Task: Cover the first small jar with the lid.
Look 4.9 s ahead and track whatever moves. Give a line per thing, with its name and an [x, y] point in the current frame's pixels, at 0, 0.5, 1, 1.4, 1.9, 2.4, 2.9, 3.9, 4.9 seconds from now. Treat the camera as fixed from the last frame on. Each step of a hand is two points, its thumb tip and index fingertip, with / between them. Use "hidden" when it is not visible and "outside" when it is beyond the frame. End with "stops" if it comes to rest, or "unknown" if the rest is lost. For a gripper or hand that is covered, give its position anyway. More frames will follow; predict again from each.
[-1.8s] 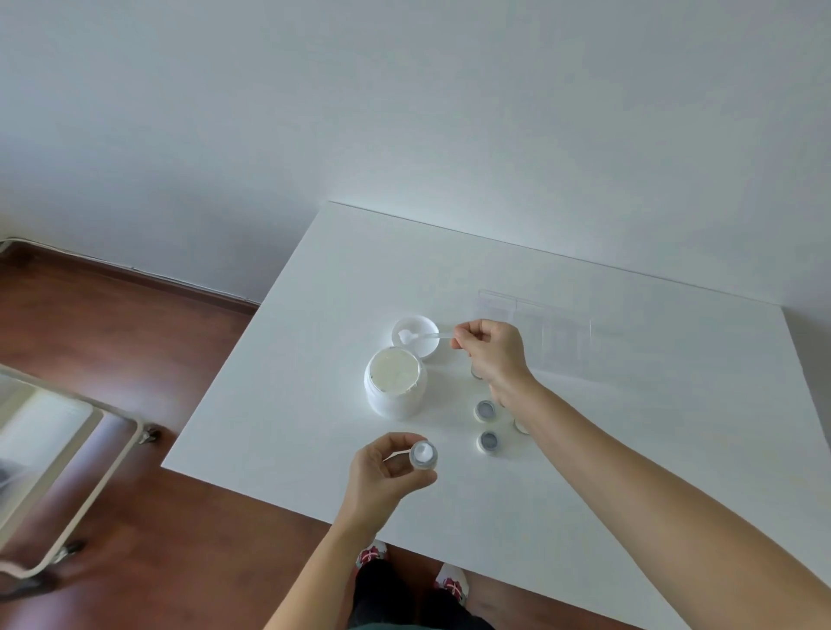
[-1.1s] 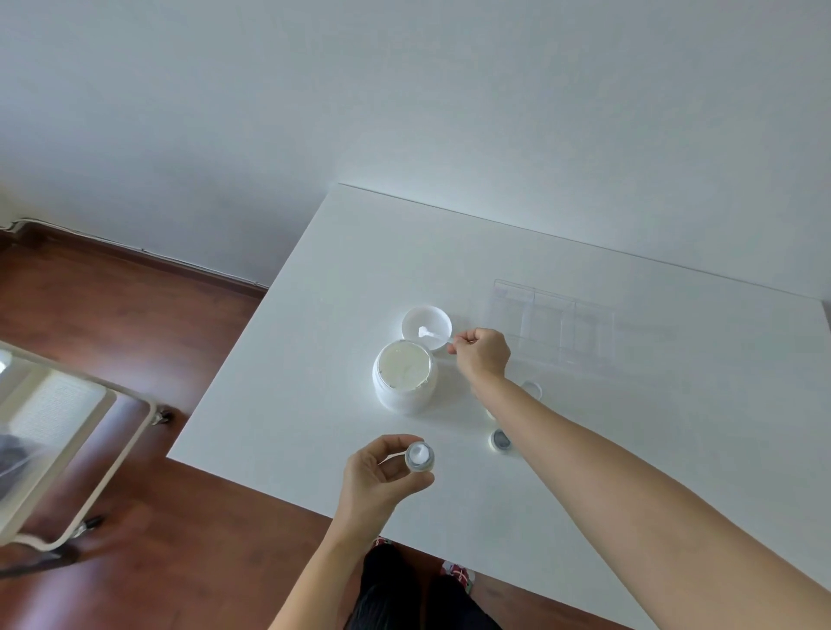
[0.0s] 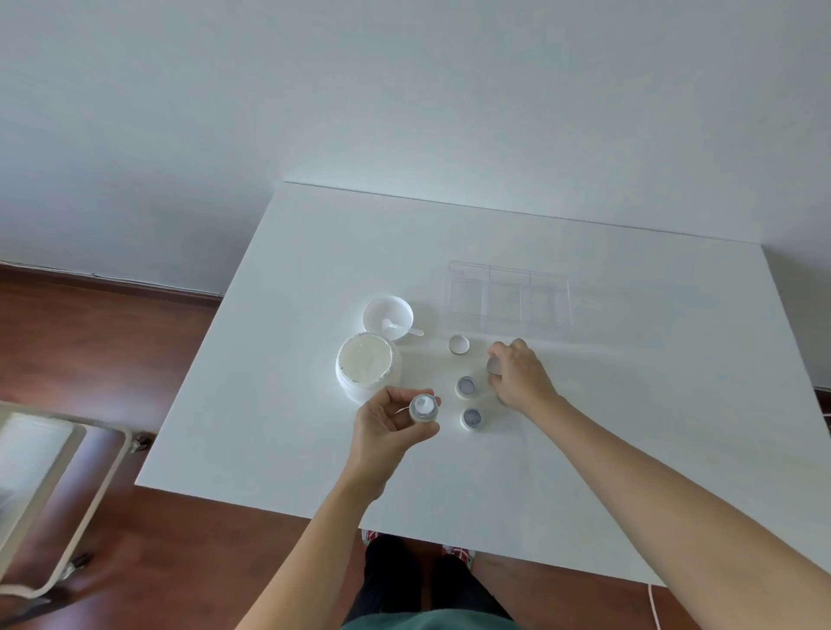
small cream jar: [423, 409] [431, 390] [443, 367] [447, 374] [448, 372] [454, 377] [462, 381] [477, 374] [508, 364]
small gold lid: [495, 365] [491, 353] [457, 352] [456, 363] [458, 365] [462, 371] [472, 376] [482, 369] [510, 357]
left hand: [434, 430]/[421, 403] [446, 408]/[431, 377] [458, 386]/[433, 358] [466, 390]/[439, 364] [460, 389]/[436, 362] [466, 393]/[442, 364] [474, 397]/[448, 369] [481, 392]/[458, 368] [481, 446]/[462, 410]
right hand: [496, 372]/[494, 355] [484, 351]/[496, 345] [454, 360]/[460, 340] [462, 379]/[449, 348] [455, 351]/[455, 342] [457, 366]/[463, 361] [456, 361]/[483, 372] [468, 364]/[474, 359] [506, 363]/[512, 363]

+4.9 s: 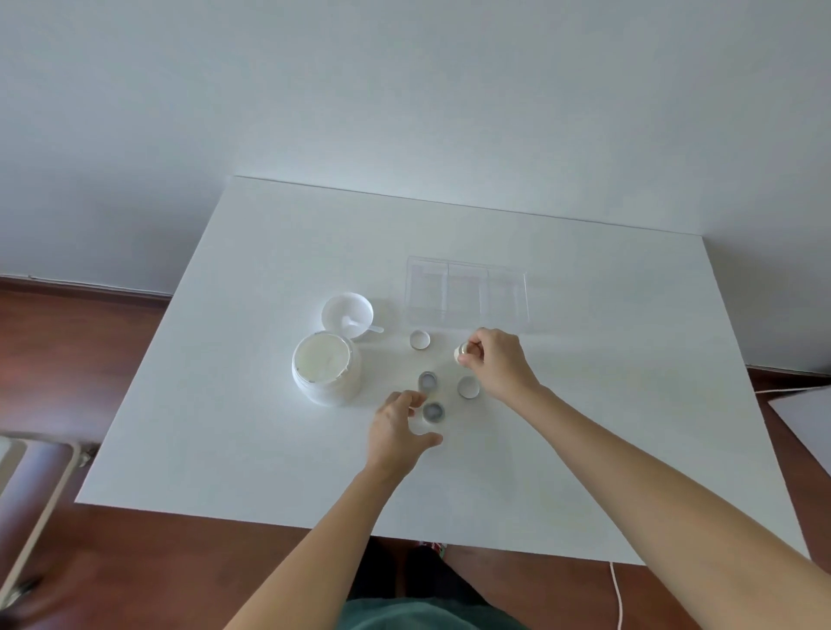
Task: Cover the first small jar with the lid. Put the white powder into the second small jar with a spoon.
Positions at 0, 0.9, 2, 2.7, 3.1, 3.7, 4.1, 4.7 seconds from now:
small white plastic spoon: [364, 326] [364, 326] [340, 335] [330, 352] [333, 353] [334, 304] [327, 313] [316, 326]
small gold lid: [466, 351] hidden hidden [452, 362] stops
small cream jar: [432, 413] [399, 409] [272, 396] [262, 405] [264, 398] [297, 348] [303, 341] [303, 337]
left hand: [442, 439]/[423, 405] [411, 422]/[401, 405] [298, 406]/[278, 385] [288, 416]/[267, 394] [288, 410]/[266, 388] [318, 363]/[300, 340] [327, 356]/[306, 332] [328, 348]/[307, 335]
right hand: [464, 356]/[470, 356] [411, 333]/[416, 341] [357, 316]/[351, 322] [333, 342]/[347, 353] [356, 327]/[363, 347] [359, 277]/[365, 295] [340, 278]/[352, 294] [319, 312]/[323, 318]

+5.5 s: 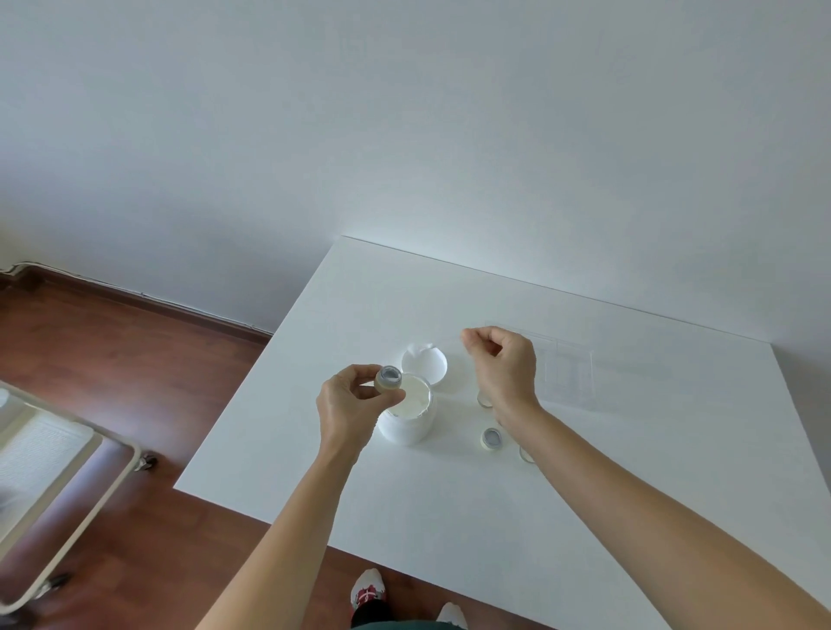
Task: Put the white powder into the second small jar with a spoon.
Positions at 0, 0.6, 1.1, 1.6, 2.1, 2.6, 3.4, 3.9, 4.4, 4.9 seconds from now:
small white plastic spoon: [432, 346] [404, 395] [414, 393] [436, 359] [430, 352] [424, 361] [438, 342] [409, 392] [419, 390] [440, 351]
small cream jar: [388, 379] [350, 406] [356, 408] [397, 389] [411, 377] [414, 372] [383, 379] [352, 394] [359, 392] [385, 376]
left hand: [401, 397]/[387, 376] [365, 422]/[347, 402] [370, 422]/[353, 402] [409, 409]/[395, 388] [425, 394]/[408, 375] [430, 385]/[410, 372] [399, 396]/[383, 375] [367, 406]/[355, 387] [368, 405]/[362, 382] [394, 388]/[385, 373]
right hand: [466, 332]/[464, 346] [411, 377]/[417, 389] [438, 372]/[441, 391] [469, 338]/[470, 361] [454, 323]/[453, 333] [441, 346]/[440, 349] [471, 329]/[468, 337] [415, 378]/[416, 388] [444, 369]/[450, 385] [471, 332]/[466, 345]

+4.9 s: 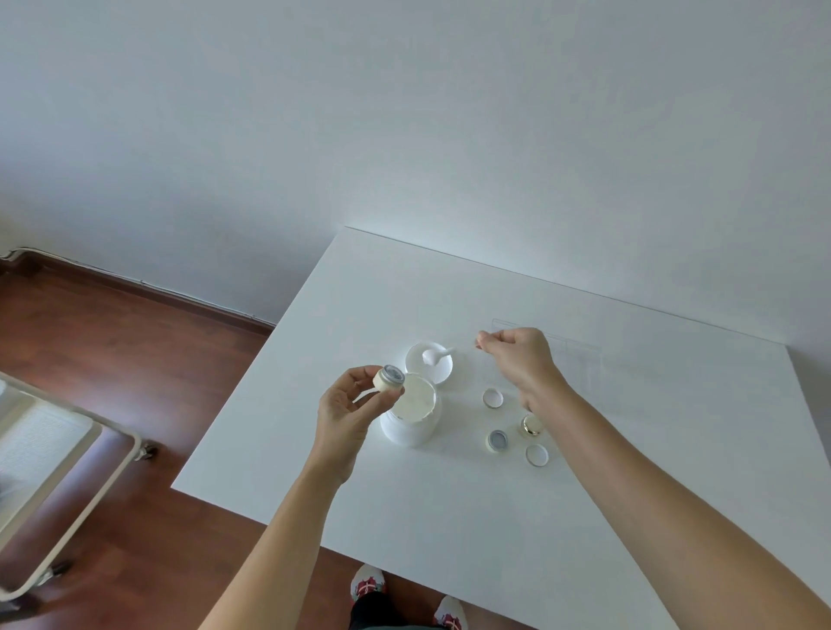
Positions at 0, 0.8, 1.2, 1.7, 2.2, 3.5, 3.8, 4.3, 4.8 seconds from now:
small white plastic spoon: [447, 352] [441, 336] [436, 342] [449, 341] [439, 359] [438, 339] [437, 340] [427, 350] [446, 316]
small cream jar: [390, 379] [422, 360] [419, 353] [417, 350] [382, 373] [406, 375] [409, 362] stops
left hand: [398, 393]/[389, 376] [412, 365]/[430, 354] [406, 357]/[434, 357] [406, 355]/[429, 348] [379, 387]/[383, 359] [416, 394]/[397, 375] [422, 378]/[399, 360] [427, 368]/[398, 355] [421, 376]/[396, 358]
right hand: [480, 333]/[474, 346] [474, 302]/[469, 314] [463, 325]/[460, 327] [497, 319]/[490, 320] [462, 342]/[460, 351] [478, 319]/[471, 333] [474, 309]/[473, 324] [444, 339]/[446, 345] [492, 303]/[487, 310]

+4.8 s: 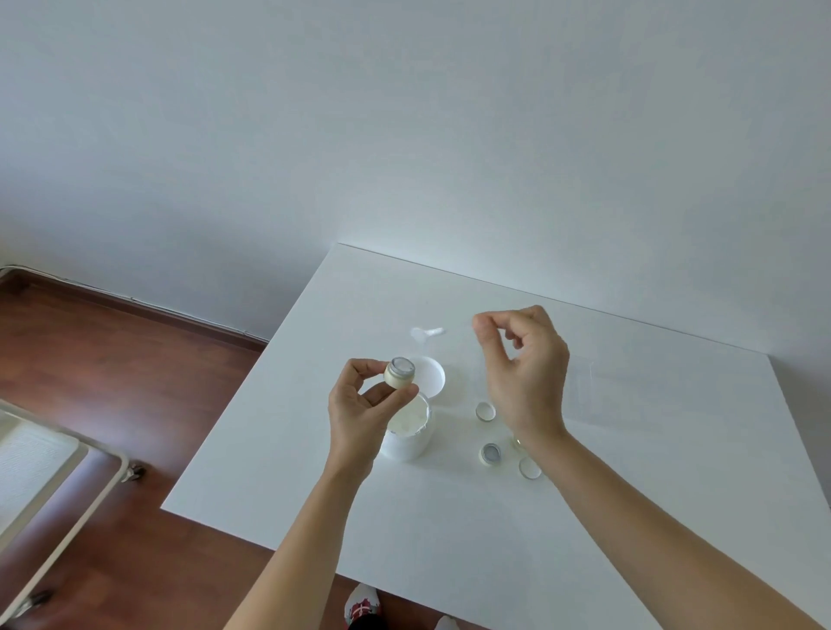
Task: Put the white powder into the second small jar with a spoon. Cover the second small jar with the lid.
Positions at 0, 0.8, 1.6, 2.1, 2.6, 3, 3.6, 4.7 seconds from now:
small white plastic spoon: [438, 331] [436, 370] [438, 383] stops
small cream jar: [399, 373] [361, 395] [383, 397] [431, 417] [474, 440] [517, 428] [534, 422] [529, 416]
small gold lid: [530, 468] hidden hidden [526, 466] [541, 455] [537, 413] stops
left hand: [414, 390]/[389, 372] [373, 415]/[352, 392] [392, 418]/[373, 392] [440, 443]/[421, 412] [484, 466]/[464, 433] [525, 454]/[508, 423] [544, 446]/[538, 418] [536, 440]/[529, 411]
right hand: [482, 317]/[477, 324] [459, 372]/[461, 384] [464, 391]/[454, 396] [531, 463]/[542, 450] [538, 453]/[538, 433] [543, 408]/[557, 418] [542, 435]/[537, 404] [570, 378]/[545, 409]

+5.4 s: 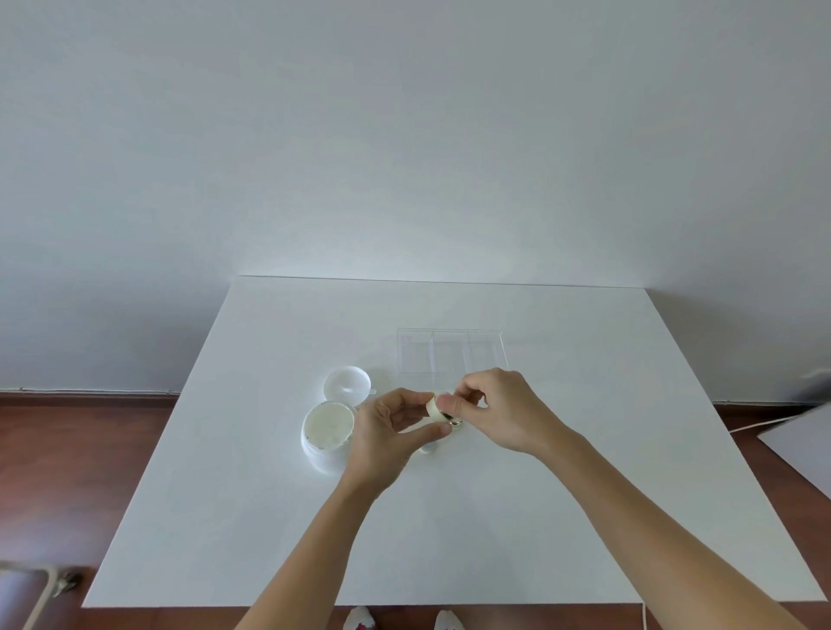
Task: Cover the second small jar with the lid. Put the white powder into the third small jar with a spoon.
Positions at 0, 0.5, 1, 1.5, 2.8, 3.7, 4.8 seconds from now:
small white plastic spoon: [360, 390] [360, 390] [360, 390] [360, 390] [357, 389] [331, 407] [344, 385]
small cream jar: [439, 409] [453, 415] [456, 415] [475, 424] hidden hidden [459, 439]
small gold lid: [449, 409] [462, 412] [462, 412] [476, 419] hidden hidden [460, 436]
small cream jar: [427, 447] [427, 447] [427, 447] [427, 447] [297, 437] [269, 459] [298, 434]
left hand: [449, 430]/[437, 405] [466, 436]/[453, 411] [466, 437]/[455, 418] [435, 464]/[415, 430] [312, 444]/[293, 435] [289, 467]/[264, 448] [315, 447]/[297, 430]
right hand: [437, 397]/[449, 408] [452, 393]/[459, 401] [456, 411]/[458, 416] [477, 428]/[482, 430] [373, 391]/[374, 386] [343, 394]/[344, 402] [378, 364]/[370, 375]

